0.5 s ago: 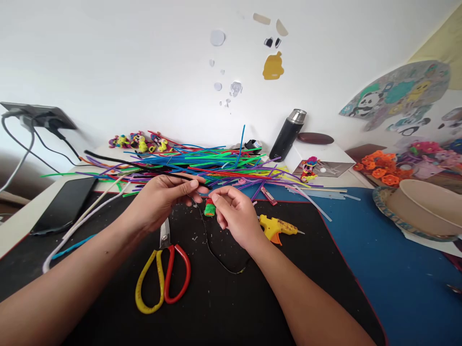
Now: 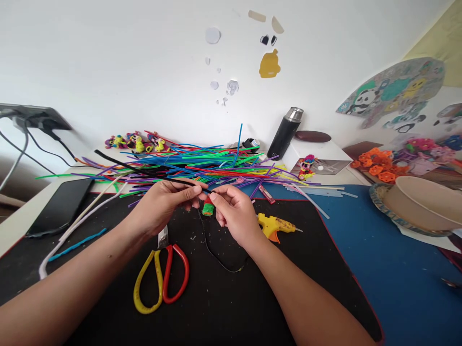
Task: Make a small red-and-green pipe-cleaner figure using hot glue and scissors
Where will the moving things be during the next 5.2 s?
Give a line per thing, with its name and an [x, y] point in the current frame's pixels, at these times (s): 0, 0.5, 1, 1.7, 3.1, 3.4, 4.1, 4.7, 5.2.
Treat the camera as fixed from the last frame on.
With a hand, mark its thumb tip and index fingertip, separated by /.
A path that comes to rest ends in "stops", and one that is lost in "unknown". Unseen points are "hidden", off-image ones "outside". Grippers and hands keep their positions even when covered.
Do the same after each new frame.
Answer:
black pipe cleaner: [153, 175] [150, 175] [150, 174] [156, 183] [178, 196] [177, 196] [187, 199] [181, 196] [146, 184]
scissors with red and yellow handles: [162, 261] [162, 261] [162, 261] [162, 261] [162, 261] [162, 261] [162, 261] [165, 258] [154, 253]
left hand: [207, 190]/[205, 189] [205, 187]/[204, 187] [205, 186]/[204, 187] [204, 237]/[211, 236] [184, 176]/[178, 189] [183, 176]/[178, 187] [185, 178]/[182, 188] [183, 175]/[179, 186] [172, 165]/[167, 179]
right hand: [208, 193]/[212, 200] [210, 192]/[213, 197] [213, 188]/[214, 195] [211, 190]/[216, 199] [147, 300]/[175, 281] [168, 280]/[179, 258] [175, 275]/[181, 263] [179, 274]/[180, 261] [157, 258]/[180, 246]

